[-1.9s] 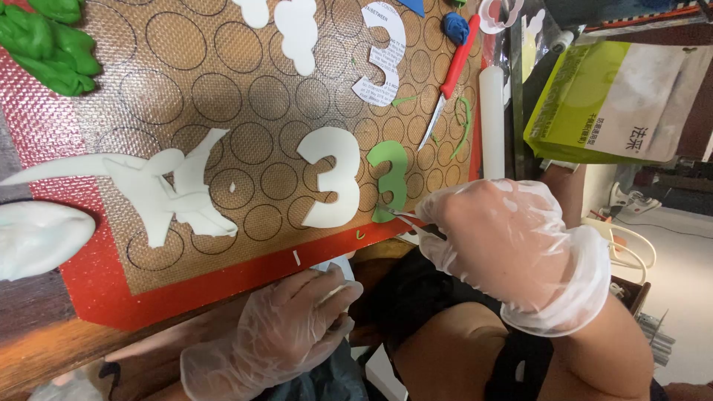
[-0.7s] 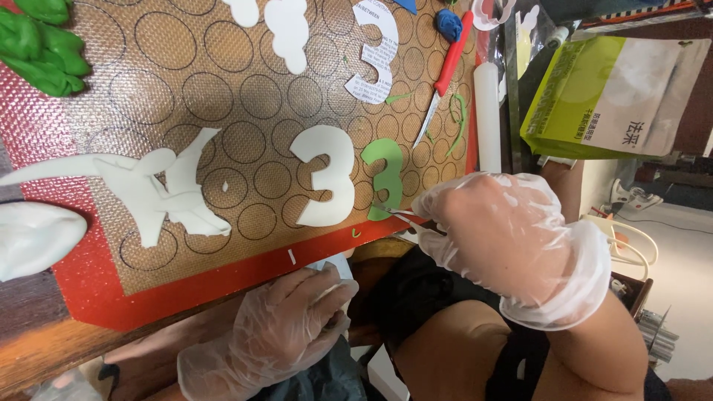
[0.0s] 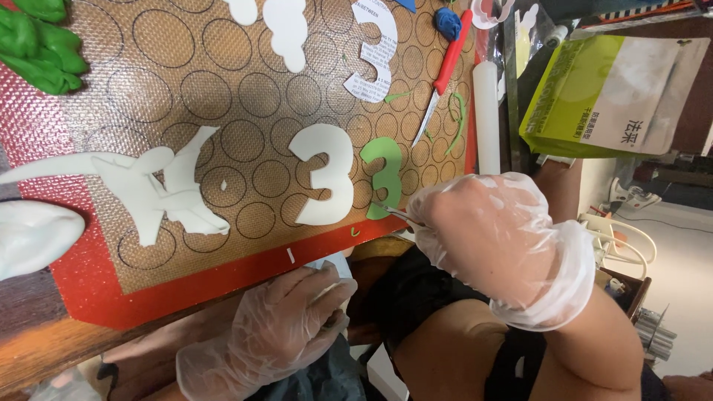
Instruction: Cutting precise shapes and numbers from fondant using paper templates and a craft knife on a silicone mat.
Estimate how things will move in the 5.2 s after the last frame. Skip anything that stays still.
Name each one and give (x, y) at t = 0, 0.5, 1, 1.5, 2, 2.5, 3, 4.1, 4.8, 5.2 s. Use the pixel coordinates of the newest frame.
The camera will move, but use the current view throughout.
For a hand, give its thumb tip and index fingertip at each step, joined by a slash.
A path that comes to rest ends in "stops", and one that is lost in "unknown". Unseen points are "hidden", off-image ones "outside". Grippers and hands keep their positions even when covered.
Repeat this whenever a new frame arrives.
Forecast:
small white-handled scissors: (410, 219) (455, 186) (446, 163) (462, 167) stops
green fondant number 3: (385, 177) (385, 177) (385, 177) (385, 177) (380, 169) (377, 168) (373, 161) (374, 162) (374, 164) (386, 204)
left hand: (337, 311)/(349, 281) (337, 316)/(350, 283) (337, 316)/(349, 284) (329, 315)/(345, 286) (322, 312)/(336, 282) (325, 307)/(335, 281) (311, 312)/(318, 289) stops
right hand: (442, 232)/(440, 228) (463, 206)/(459, 183) (447, 184)/(445, 166) (381, 153)/(387, 110) (380, 136)/(385, 121) (382, 143)/(374, 121) (383, 125)/(384, 112) (394, 145)/(389, 115) (395, 150)/(393, 129) (418, 212)/(418, 196)

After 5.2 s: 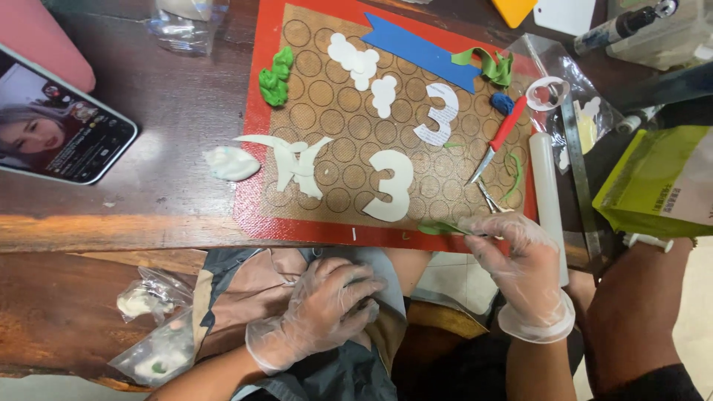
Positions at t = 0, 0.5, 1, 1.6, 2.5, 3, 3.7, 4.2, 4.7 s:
green fondant number 3: (441, 228) (426, 256) (395, 207) (392, 199) (393, 196) (395, 199) (399, 203) (400, 200) (400, 206)
left hand: (371, 307)/(382, 280) (379, 312)/(384, 247) (376, 258)/(366, 196) (377, 264)/(378, 207) (360, 184)/(365, 158) (365, 186)/(373, 165) (374, 195)/(395, 151) (378, 189)/(408, 152) (383, 206)/(410, 171)
right hand: (469, 244)/(469, 229) (460, 281)/(460, 261) (418, 188)/(418, 177) (406, 187)/(401, 174) (403, 187)/(400, 165) (406, 187)/(402, 159) (417, 206)/(420, 179) (408, 215)/(417, 186) (416, 218)/(421, 190)

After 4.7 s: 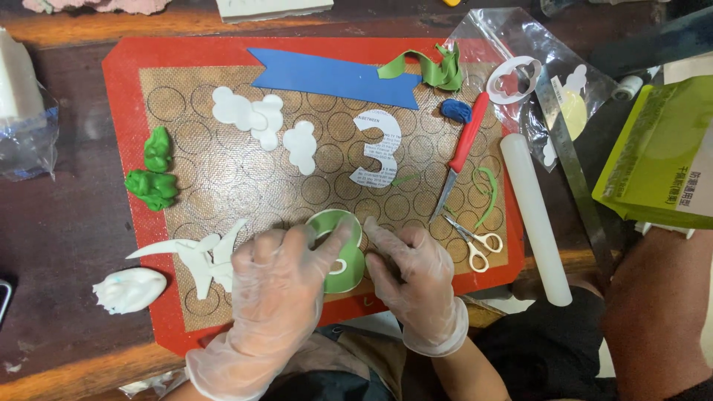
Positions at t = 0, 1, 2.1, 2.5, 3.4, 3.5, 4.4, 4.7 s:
left hand: (326, 259)/(348, 215) (308, 274)/(316, 235) (297, 299)/(308, 278) (295, 292)/(308, 277) (293, 300)/(307, 281) (291, 296)/(306, 281) (292, 302)/(304, 281) (305, 294)/(313, 258)
right hand: (372, 259)/(369, 228) (369, 275)/(370, 250) (367, 264)/(372, 255) (376, 263)/(374, 250) (360, 276)/(368, 264) (359, 273)/(369, 266) (362, 271)/(381, 243) (362, 274)/(379, 249)

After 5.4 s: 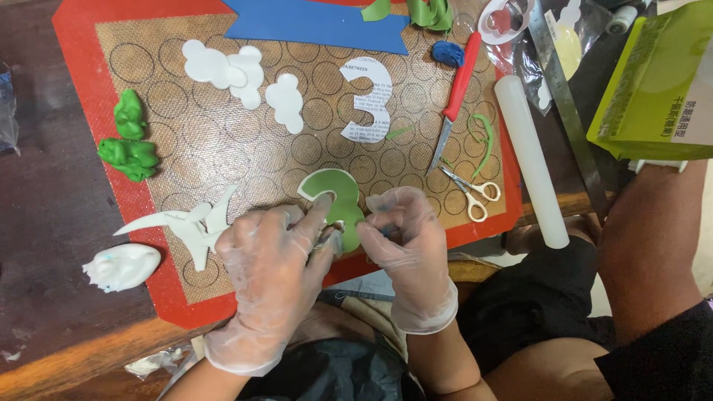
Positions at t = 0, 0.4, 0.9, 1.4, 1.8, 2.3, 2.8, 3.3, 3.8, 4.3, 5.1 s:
left hand: (330, 237)/(324, 197) (319, 224)/(332, 200) (314, 232)/(329, 206) (316, 230)/(331, 206) (318, 253)/(328, 228) (319, 253)/(333, 231) (318, 254)/(335, 227) (317, 260)/(332, 232) (313, 253)/(323, 237) (319, 262)/(322, 243) (319, 233)/(321, 200)
right hand: (363, 233)/(376, 206) (360, 238)/(374, 211) (354, 240)/(369, 215) (351, 243)/(370, 214) (352, 244)/(367, 215) (351, 246)/(365, 220) (352, 249)/(368, 222) (351, 246)/(367, 222) (353, 245)/(369, 222) (353, 246)/(367, 224) (348, 249)/(366, 227)

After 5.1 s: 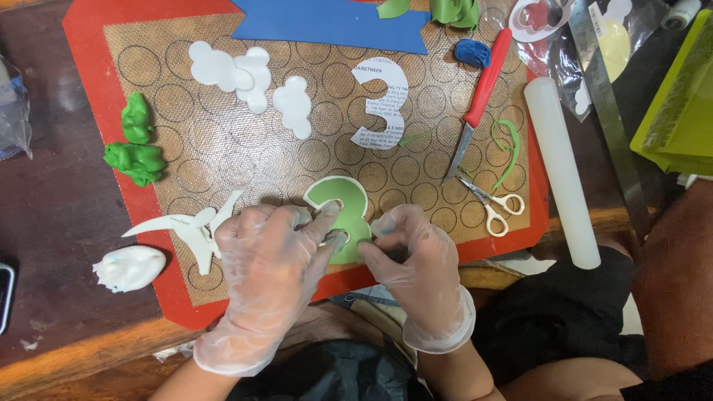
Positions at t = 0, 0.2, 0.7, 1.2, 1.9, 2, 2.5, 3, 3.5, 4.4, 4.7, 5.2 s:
left hand: (334, 237)/(337, 203) (335, 238)/(335, 204) (335, 240)/(337, 206) (336, 239)/(334, 205) (338, 245)/(340, 204) (337, 245)/(338, 205) (337, 243)/(337, 203) (291, 219)/(296, 186) (334, 244)/(338, 216) (340, 259)/(338, 223) (346, 268)/(345, 229) (343, 273)/(347, 231)
right hand: (364, 253)/(383, 232) (364, 253)/(383, 233) (361, 255)/(381, 233) (363, 256)/(370, 229) (362, 257)/(371, 232) (363, 257)/(369, 230) (379, 255)/(385, 232) (381, 254)/(389, 234) (415, 250)/(428, 239) (504, 219)/(514, 191) (497, 224)/(508, 198) (479, 106)/(511, 116)

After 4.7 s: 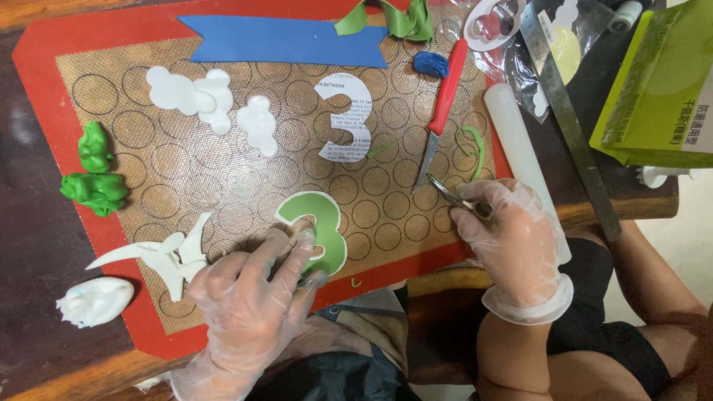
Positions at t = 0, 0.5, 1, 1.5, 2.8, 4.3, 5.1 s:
red-handled knife: (440, 118) (435, 114) (496, 175) (426, 278) (408, 297) (402, 311) (404, 315)
left hand: (314, 277)/(307, 239) (312, 283)/(310, 241) (320, 284)/(330, 241) (329, 297)/(330, 251) (331, 301)/(333, 250) (332, 301)/(332, 254) (337, 304)/(332, 252)
right hand: (458, 220)/(466, 194) (431, 107)/(462, 115) (475, 174)/(485, 162) (410, 273)/(413, 264) (392, 297)/(390, 284) (382, 309)/(379, 292) (385, 316)/(383, 301)

